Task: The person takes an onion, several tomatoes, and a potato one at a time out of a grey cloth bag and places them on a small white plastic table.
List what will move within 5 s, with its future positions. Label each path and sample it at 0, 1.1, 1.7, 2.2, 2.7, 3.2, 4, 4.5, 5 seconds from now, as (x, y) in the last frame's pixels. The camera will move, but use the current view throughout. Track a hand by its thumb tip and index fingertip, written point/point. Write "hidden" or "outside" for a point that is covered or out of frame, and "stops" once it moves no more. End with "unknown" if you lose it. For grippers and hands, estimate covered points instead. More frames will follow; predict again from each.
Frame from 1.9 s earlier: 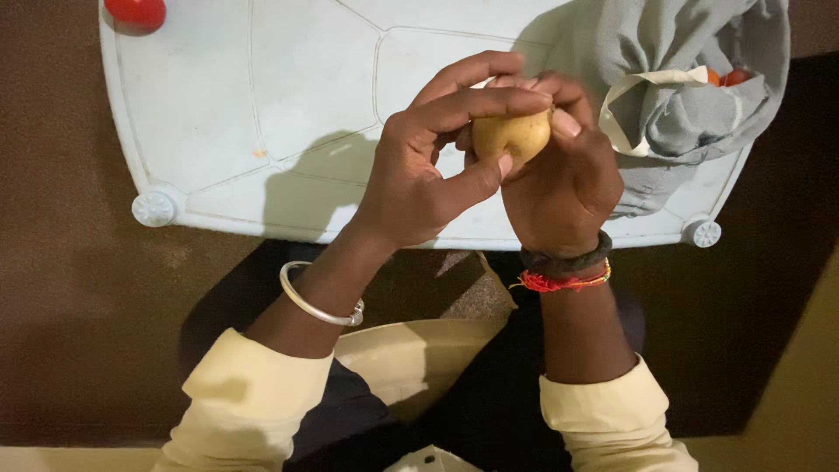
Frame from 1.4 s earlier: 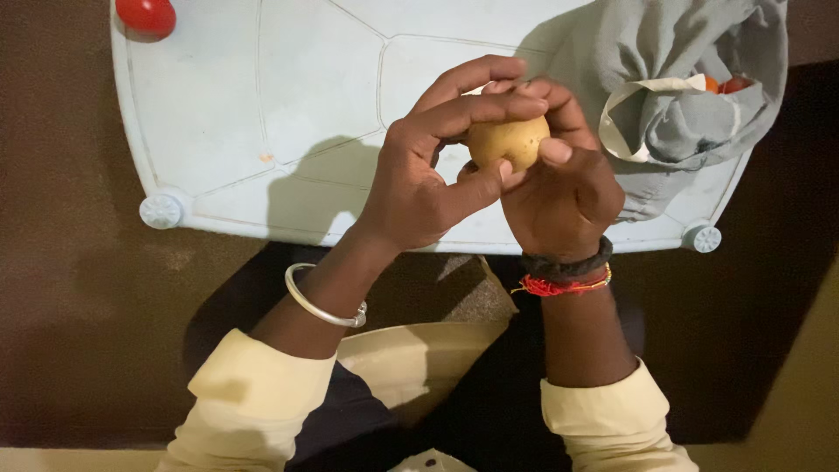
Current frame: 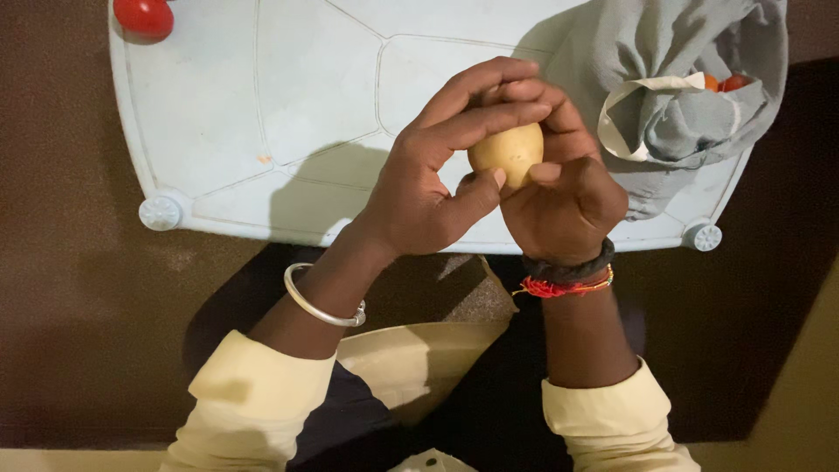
yellow-brown potato: (506, 149) (512, 141) (518, 133) (527, 132) (526, 142) (527, 145) stops
left hand: (500, 172)/(533, 125) (506, 143)/(497, 78) (513, 141)/(510, 76) (528, 167)/(530, 81) (527, 177)/(528, 93) (529, 180)/(530, 93) (530, 179)/(529, 98) (531, 182)/(529, 101) (531, 189)/(531, 104)
right hand: (555, 167)/(516, 99) (518, 187)/(537, 68) (530, 161)/(556, 75) (563, 159)/(582, 105) (558, 168)/(584, 116) (547, 162)/(585, 124) (556, 165)/(596, 126) (566, 170)/(597, 125) (581, 153)/(599, 125)

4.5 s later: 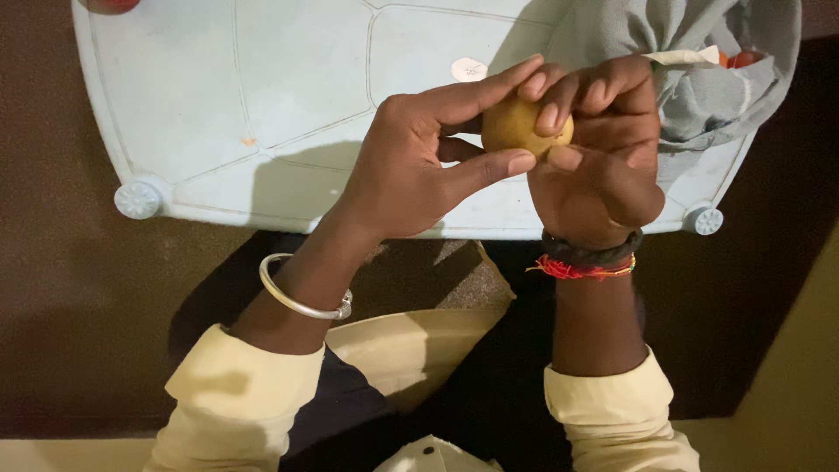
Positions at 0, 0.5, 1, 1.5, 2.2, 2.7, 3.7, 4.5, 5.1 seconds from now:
yellow-brown potato: (526, 126) (524, 128) (525, 131) (522, 129) (464, 135) (505, 126) (478, 150) (513, 134) (515, 102)
left hand: (528, 164)/(525, 76) (528, 172)/(528, 79) (520, 170)/(539, 75) (530, 152)/(525, 81) (446, 81)/(492, 116) (524, 163)/(505, 81) (496, 91)/(471, 126) (561, 197)/(513, 76) (584, 438)/(635, 260)
right hand: (565, 151)/(599, 101) (581, 133)/(601, 101) (575, 142)/(615, 80) (582, 127)/(603, 85) (609, 102)/(525, 87) (632, 103)/(495, 54) (521, 102)/(448, 126) (575, 118)/(548, 57) (595, 47)/(508, 66)

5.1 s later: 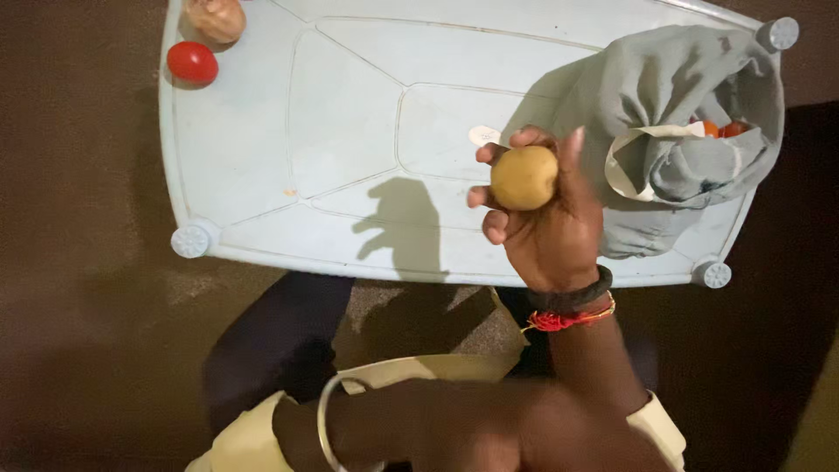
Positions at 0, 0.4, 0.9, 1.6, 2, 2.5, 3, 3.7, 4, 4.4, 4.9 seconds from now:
yellow-brown potato: (524, 177) (512, 191) (512, 190) (504, 212) (519, 206) (524, 203) (512, 184) (518, 182) (489, 183) (511, 194) (501, 191)
left hand: (571, 471)/(615, 321) outside/(646, 392) (612, 427)/(615, 403) (486, 175)/(480, 196) (482, 166)/(480, 169) (464, 153)/(439, 187) (464, 182)/(475, 165) (482, 172)/(476, 204) (503, 159)/(489, 196) (508, 155)/(476, 217) (540, 202)/(484, 215)
right hand: (590, 137)/(517, 149) (566, 147)/(501, 168) (563, 144)/(498, 168) (545, 167)/(482, 187) (557, 147)/(506, 170) (548, 161)/(514, 163) (560, 149)/(514, 146) (535, 170)/(497, 156) (537, 168)/(476, 190) (558, 162)/(489, 168) (568, 153)/(494, 162)

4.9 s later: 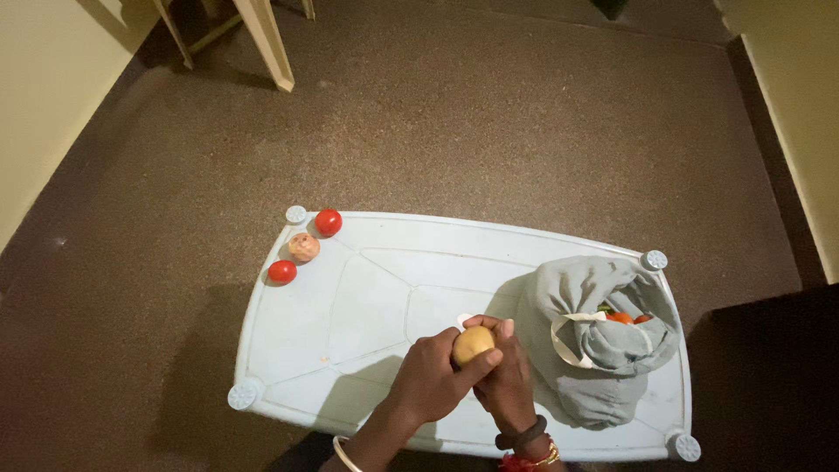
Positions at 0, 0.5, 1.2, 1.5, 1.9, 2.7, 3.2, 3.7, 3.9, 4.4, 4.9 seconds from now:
yellow-brown potato: (473, 347) (478, 355) (474, 356) (475, 363) (472, 360) (469, 359) (468, 365) (465, 362) (470, 359) (466, 365) (476, 357)
left hand: (495, 352)/(464, 367) (480, 340)/(457, 360) (470, 330)/(457, 351) (495, 355)/(476, 341) (464, 317)/(446, 359) (483, 350)/(450, 370) (480, 340)/(461, 360) (466, 321)/(445, 372) (487, 345)/(457, 356) (485, 347)/(437, 371) (498, 362)/(464, 358)
right hand: (512, 321)/(469, 329) (508, 323)/(472, 332) (503, 324)/(471, 329) (506, 323)/(461, 331) (495, 331)/(468, 335) (494, 342)/(473, 336) (492, 333)/(474, 330) (476, 348)/(464, 345) (501, 328)/(467, 341) (486, 333)/(459, 346) (514, 323)/(470, 335)

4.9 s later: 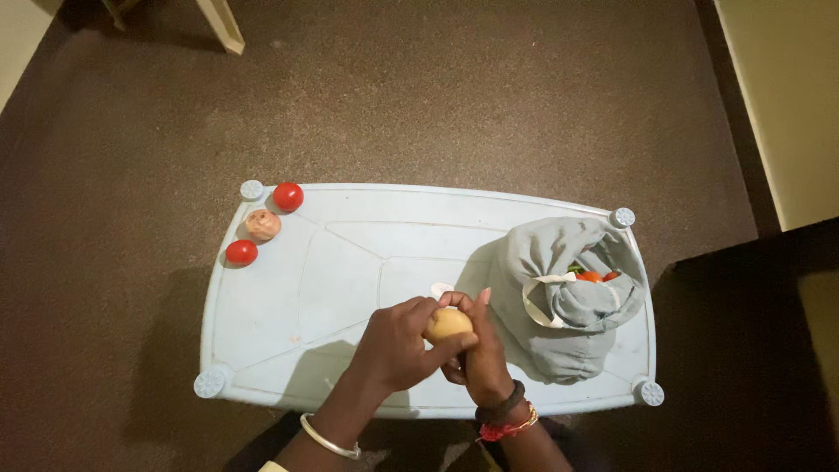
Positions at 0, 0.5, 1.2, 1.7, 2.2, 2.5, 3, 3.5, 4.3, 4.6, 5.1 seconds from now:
left hand: (469, 334)/(437, 330) (465, 333)/(439, 316) (468, 331)/(441, 317) (476, 354)/(452, 307) (448, 314)/(432, 318) (462, 325)/(433, 329) (476, 344)/(449, 302) (454, 313)/(435, 307) (455, 315)/(430, 310) (462, 328)/(425, 328) (474, 347)/(429, 319)
right hand: (486, 292)/(442, 307) (477, 291)/(441, 302) (492, 292)/(441, 309) (488, 286)/(443, 307) (477, 294)/(445, 306) (478, 294)/(441, 311) (478, 290)/(436, 305) (476, 291)/(434, 305) (466, 290)/(430, 307) (463, 289)/(431, 319) (494, 289)/(431, 300)

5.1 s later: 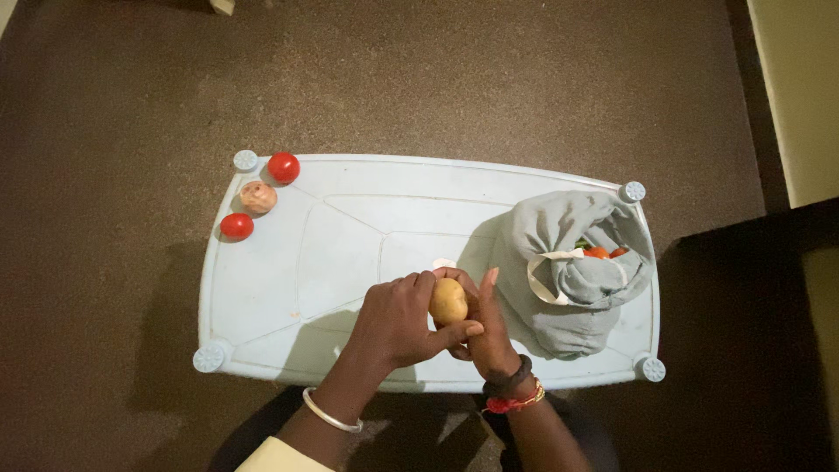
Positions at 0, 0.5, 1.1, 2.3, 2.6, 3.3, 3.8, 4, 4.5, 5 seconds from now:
left hand: (477, 329)/(430, 299) (437, 276)/(419, 293) (446, 288)/(422, 310) (461, 300)/(416, 315) (464, 301)/(423, 299) (472, 317)/(442, 289) (457, 287)/(426, 315) (472, 316)/(450, 283) (455, 288)/(417, 317) (447, 283)/(415, 315)
right hand: (499, 269)/(433, 281) (458, 271)/(427, 293) (468, 278)/(447, 284) (490, 268)/(435, 288) (488, 261)/(448, 282) (481, 269)/(445, 277) (463, 277)/(436, 292) (479, 267)/(435, 284) (456, 278)/(430, 285) (457, 279)/(432, 289)

